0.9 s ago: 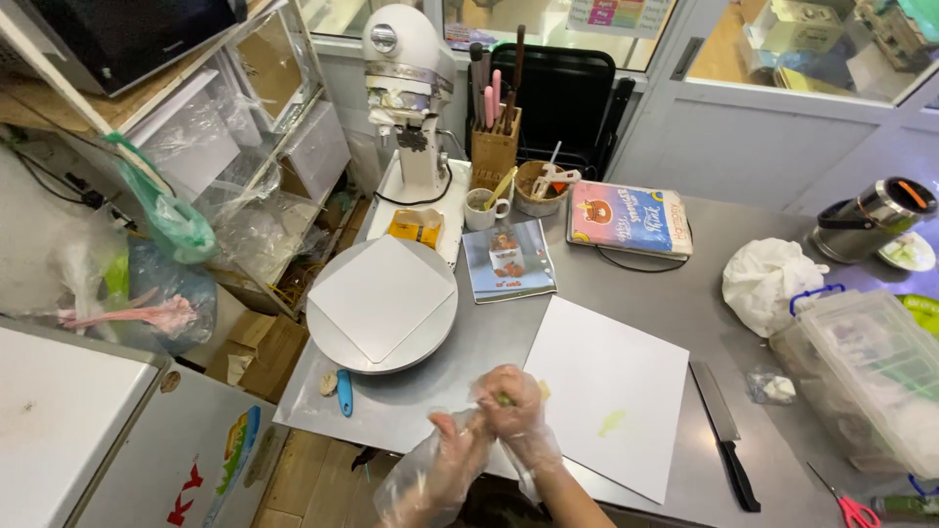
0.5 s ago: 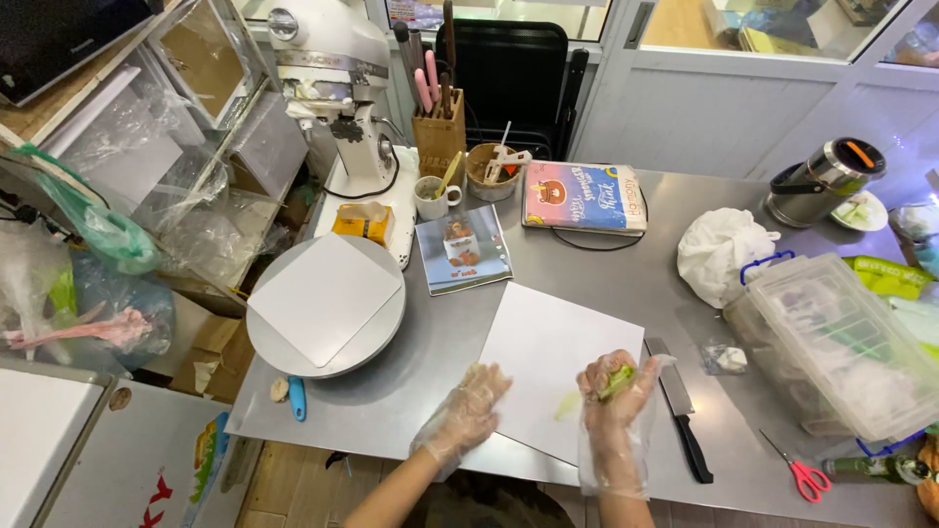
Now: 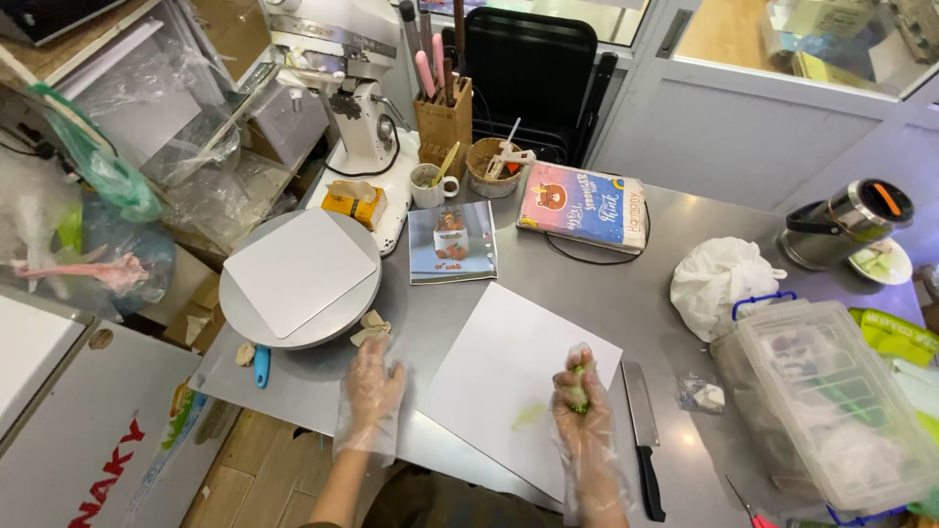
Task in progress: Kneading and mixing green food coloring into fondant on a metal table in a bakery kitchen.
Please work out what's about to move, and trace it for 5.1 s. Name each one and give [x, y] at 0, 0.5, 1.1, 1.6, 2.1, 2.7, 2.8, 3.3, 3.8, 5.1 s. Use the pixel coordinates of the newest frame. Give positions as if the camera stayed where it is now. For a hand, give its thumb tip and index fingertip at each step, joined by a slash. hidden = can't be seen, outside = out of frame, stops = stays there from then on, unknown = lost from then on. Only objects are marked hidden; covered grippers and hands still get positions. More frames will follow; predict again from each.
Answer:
green fondant lump: [578, 390] [524, 376] [527, 370] [622, 375] [535, 325] [500, 355] [520, 361] [522, 365] [524, 369] [662, 387]
left hand: [401, 364]/[386, 337] [508, 348]/[541, 353] [502, 341]/[530, 360] [547, 358]/[597, 386] [540, 324]/[545, 313] [485, 326]/[499, 362] [497, 337]/[525, 366] [517, 352]/[585, 377] [517, 322]/[537, 333] [498, 352]/[528, 365]
right hand: [599, 366]/[586, 355] [540, 373]/[528, 364] [554, 420]/[545, 381] [632, 342]/[618, 356] [572, 414]/[555, 357] [566, 411]/[561, 375] [540, 417]/[536, 384] [657, 339]/[649, 368] [585, 423]/[603, 363] [645, 371]/[637, 377]

